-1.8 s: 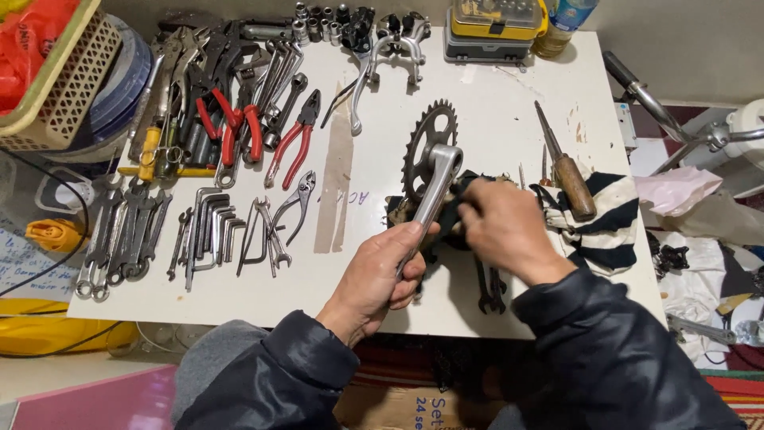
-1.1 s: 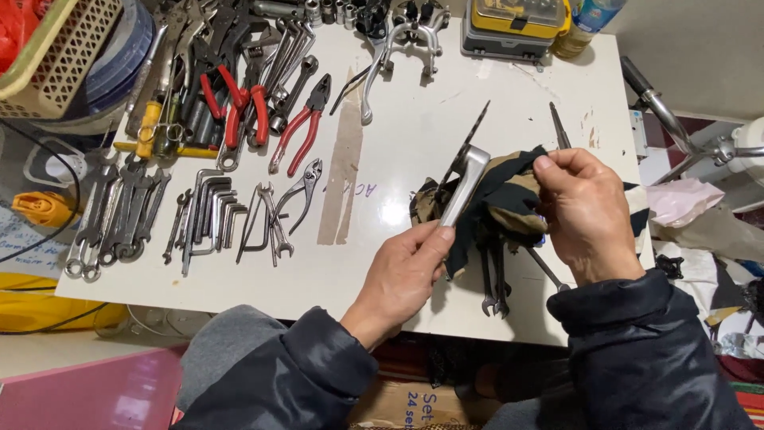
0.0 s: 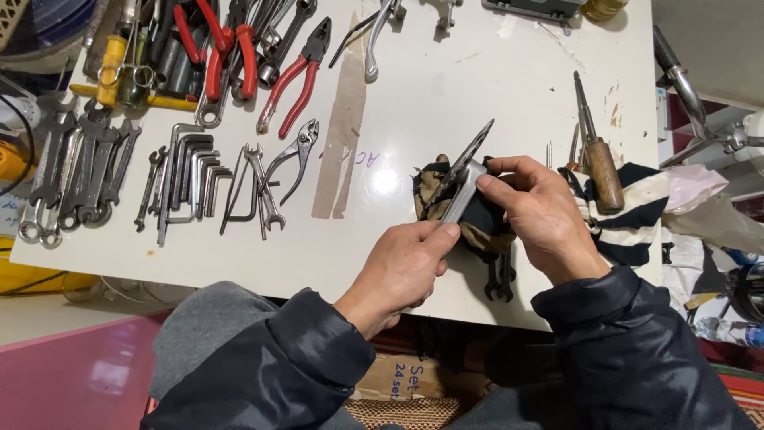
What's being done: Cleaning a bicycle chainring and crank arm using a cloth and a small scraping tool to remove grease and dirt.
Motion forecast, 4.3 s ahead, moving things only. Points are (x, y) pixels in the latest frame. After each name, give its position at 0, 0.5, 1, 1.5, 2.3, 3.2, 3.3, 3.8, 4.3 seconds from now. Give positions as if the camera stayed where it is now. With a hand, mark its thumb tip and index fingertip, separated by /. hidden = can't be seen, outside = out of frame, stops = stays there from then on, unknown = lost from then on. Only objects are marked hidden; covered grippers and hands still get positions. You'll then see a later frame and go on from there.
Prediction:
silver crank arm with chainring: (463, 191) (462, 187) (455, 187) (458, 179) (472, 170) (491, 173) (489, 171) (486, 176) (481, 181)
black and tan striped cloth: (480, 215) (484, 212) (492, 177) (473, 189) (490, 175) (506, 186) (504, 174) (515, 181) (513, 173)
left hand: (446, 227)/(449, 239) (446, 224)/(452, 251) (447, 222)/(437, 254) (458, 231)/(458, 241) (466, 236)/(471, 249) (469, 247)/(471, 229) (470, 242)/(486, 237) (475, 247)/(479, 229) (467, 231)/(467, 220)
right hand: (479, 179)/(487, 168) (490, 189)/(499, 172) (532, 161)/(518, 132) (483, 164)/(486, 144) (534, 146)/(523, 141) (532, 155)/(522, 165) (534, 149)/(519, 160) (531, 126)/(525, 148) (533, 133)/(530, 146)

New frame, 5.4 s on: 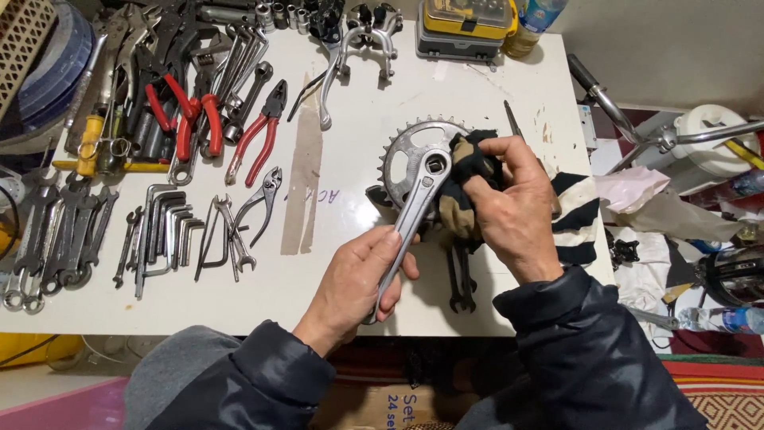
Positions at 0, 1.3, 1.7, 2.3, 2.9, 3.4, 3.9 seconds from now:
silver crank arm with chainring: (423, 191) (441, 199) (442, 217) (387, 206) (352, 245) (347, 250) (340, 254)
black and tan striped cloth: (463, 191) (560, 147) (500, 207) (456, 235) (406, 245) (371, 256) (365, 266)
left hand: (394, 227)/(421, 247) (412, 244)/(421, 272) (419, 257)/(414, 280) (259, 132)/(291, 144) (257, 110)/(272, 110) (302, 136)/(313, 137) (295, 131)/(307, 128)
right hand: (470, 183)/(470, 150) (601, 117)/(575, 82) (497, 174)/(490, 143) (449, 210)/(452, 193) (422, 239)/(409, 212) (369, 259)/(379, 232) (363, 279)/(365, 233)

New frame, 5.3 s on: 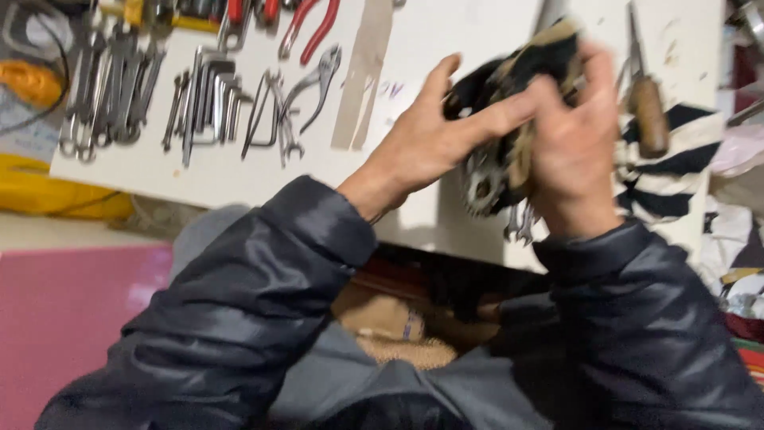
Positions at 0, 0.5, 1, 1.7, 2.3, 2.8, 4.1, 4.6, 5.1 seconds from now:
silver crank arm with chainring: (492, 155) (498, 135) (504, 160) (508, 167) (516, 180) (507, 173) (457, 151) (449, 148) (459, 171)
black and tan striped cloth: (525, 84) (531, 106) (528, 106) (572, 72) (574, 75) (546, 90) (571, 166) (559, 162) (547, 137)
left hand: (519, 105)/(452, 53) (536, 177)/(517, 75) (533, 233)/(494, 105) (537, 247)/(508, 110) (545, 266)/(509, 127) (538, 245)/(525, 120) (400, 225)/(462, 111) (404, 225)/(459, 110) (436, 258)/(461, 127)
right hand: (541, 80)/(555, 44) (518, 71)/(530, 56) (560, 73)/(561, 60) (592, 38)/(612, 23) (616, 42)/(653, 4) (567, 72)/(604, 25) (580, 133)/(587, 143) (586, 142)/(563, 130) (593, 98)/(581, 98)

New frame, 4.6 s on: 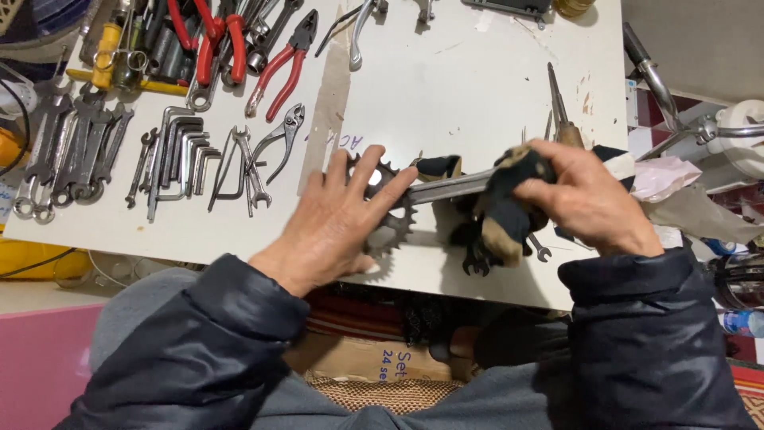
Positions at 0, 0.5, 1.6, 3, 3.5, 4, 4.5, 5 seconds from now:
silver crank arm with chainring: (406, 197) (416, 218) (426, 250) (428, 287) (430, 246) (413, 225) (404, 215) (406, 202)
black and tan striped cloth: (501, 205) (488, 185) (481, 161) (536, 201) (529, 176) (497, 191) (492, 194) (535, 154)
left hand: (371, 268)/(412, 165) (402, 299)/(414, 180) (438, 330)/(436, 206) (339, 255)/(465, 257) (376, 197)/(464, 212) (441, 265)/(424, 189) (417, 223)/(407, 200) (412, 217)/(404, 195)
right hand: (520, 188)/(501, 178) (520, 152)/(511, 153) (502, 151)/(510, 125) (550, 160)/(548, 149) (560, 122)/(563, 126) (524, 141)/(528, 139) (503, 152)/(505, 145) (558, 128)/(563, 100)

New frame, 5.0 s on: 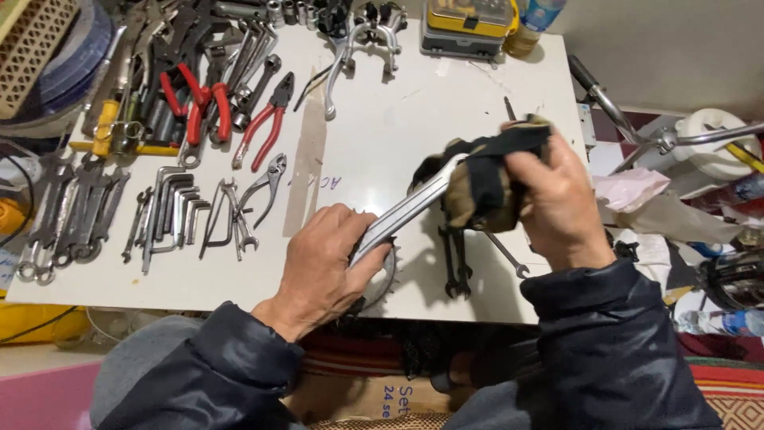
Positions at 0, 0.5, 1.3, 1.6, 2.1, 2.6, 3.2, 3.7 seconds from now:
silver crank arm with chainring: (380, 233) (359, 221) (366, 233) (373, 255) (364, 236) (360, 249) (353, 245) (349, 247)
black and tan striped cloth: (487, 179) (465, 231) (443, 189) (398, 205) (450, 193) (391, 196) (378, 218) (387, 216)
left hand: (386, 246)/(377, 226) (354, 230)/(360, 207) (367, 244)/(359, 230) (367, 258)/(359, 249) (364, 250)/(355, 238) (358, 252)/(348, 241) (358, 262)/(341, 245) (356, 268)/(336, 243)
right hand: (502, 156)/(503, 131) (472, 225)/(447, 176) (430, 187)/(474, 145) (384, 242)/(377, 204) (468, 178)/(471, 150) (382, 223)/(374, 199) (381, 232)/(374, 213) (376, 242)/(368, 213)

